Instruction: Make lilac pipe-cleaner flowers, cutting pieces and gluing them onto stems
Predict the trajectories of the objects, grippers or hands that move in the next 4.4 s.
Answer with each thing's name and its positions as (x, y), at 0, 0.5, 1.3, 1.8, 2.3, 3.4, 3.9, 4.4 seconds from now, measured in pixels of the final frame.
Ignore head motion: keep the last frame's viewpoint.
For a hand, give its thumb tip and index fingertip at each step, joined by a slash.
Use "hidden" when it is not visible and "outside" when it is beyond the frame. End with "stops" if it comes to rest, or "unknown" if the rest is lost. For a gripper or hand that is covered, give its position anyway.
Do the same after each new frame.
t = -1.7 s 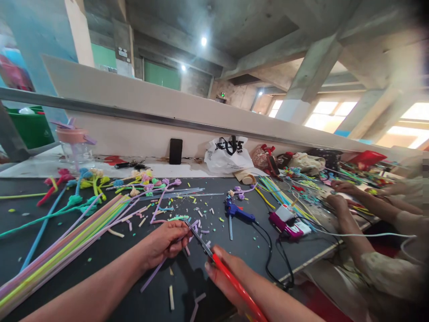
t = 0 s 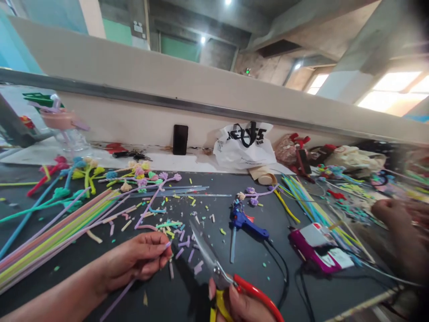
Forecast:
scissors with red and yellow handles: (215, 306) (230, 315) (237, 312) (221, 308) (207, 304) (202, 308) (202, 303) (220, 285)
lilac pipe cleaner: (136, 280) (129, 288) (178, 270) (155, 283) (151, 279) (148, 279) (147, 277) (173, 253)
left hand: (166, 248)/(168, 253) (165, 255)/(167, 261) (186, 285)/(191, 286) (182, 253)/(186, 266) (179, 253)/(182, 265) (181, 259)/(177, 270) (181, 258)/(178, 270) (178, 254)/(173, 262)

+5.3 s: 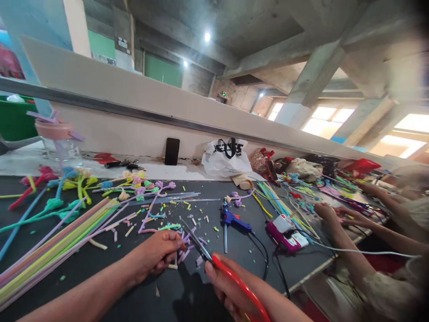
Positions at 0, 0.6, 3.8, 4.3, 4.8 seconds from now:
left hand: (188, 238)/(182, 249) (188, 240)/(183, 249) (181, 239)/(176, 245) stops

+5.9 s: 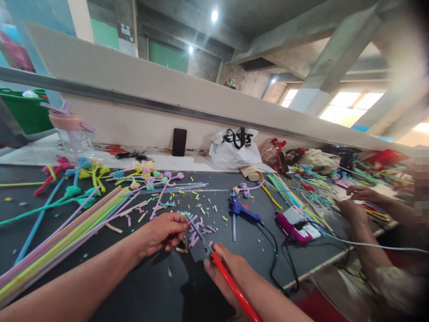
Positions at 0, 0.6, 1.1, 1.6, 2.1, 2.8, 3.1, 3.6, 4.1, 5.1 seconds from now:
scissors with red and yellow handles: (217, 259) (215, 260) (217, 258) (216, 258) (217, 258) (224, 251) (221, 255) (219, 257) (218, 257) (215, 259)
left hand: (191, 225)/(187, 228) (191, 227)/(187, 228) (185, 210)/(187, 223) (191, 227)/(189, 228) (192, 226)/(188, 230) (192, 222)/(187, 228) (193, 222)/(187, 228) (193, 222)/(187, 228) (191, 223)/(187, 230) (191, 228)/(187, 232)
right hand: (207, 263)/(210, 262) (206, 264)/(208, 263) (206, 258)/(210, 262) (206, 261)/(207, 259) (207, 257)/(214, 265) (208, 252)/(216, 261) (207, 259)/(215, 264) (207, 259)/(214, 265) unknown

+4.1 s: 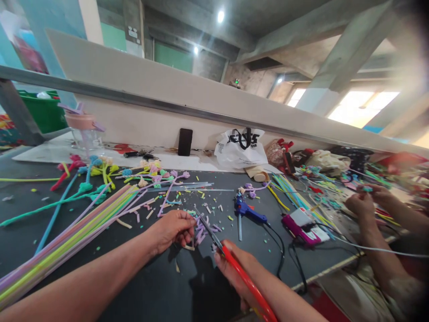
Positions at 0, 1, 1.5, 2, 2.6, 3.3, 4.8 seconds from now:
scissors with red and yellow handles: (225, 256) (222, 258) (233, 255) (233, 229) stops
left hand: (199, 222)/(194, 228) (198, 226)/(194, 230) (196, 219)/(190, 226) (197, 233)/(189, 238) (99, 197)/(99, 202) unknown

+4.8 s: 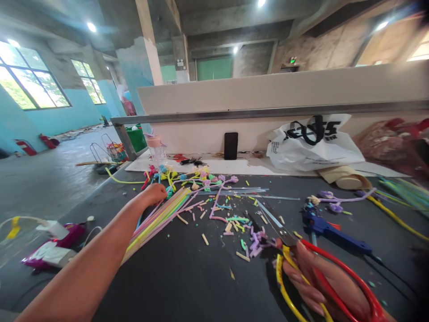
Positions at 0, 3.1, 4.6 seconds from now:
scissors with red and yellow handles: (303, 256) (302, 255) (201, 228)
right hand: (295, 246)/(289, 263) (293, 246)/(287, 257) (193, 216)/(188, 230)

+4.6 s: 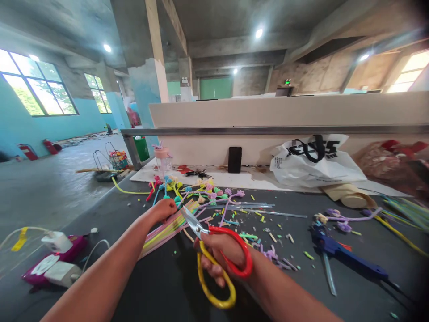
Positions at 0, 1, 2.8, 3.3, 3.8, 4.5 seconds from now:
scissors with red and yellow handles: (212, 245) (294, 303) hidden (316, 320) (314, 317) hidden
lilac pipe cleaner: (161, 224) (179, 247) (232, 288) (226, 291) stops
left hand: (176, 210)/(176, 213) (235, 256)/(229, 261) (265, 256)/(259, 265) (266, 260)/(257, 269) stops
right hand: (203, 232)/(198, 247) (288, 315)/(265, 305) unknown

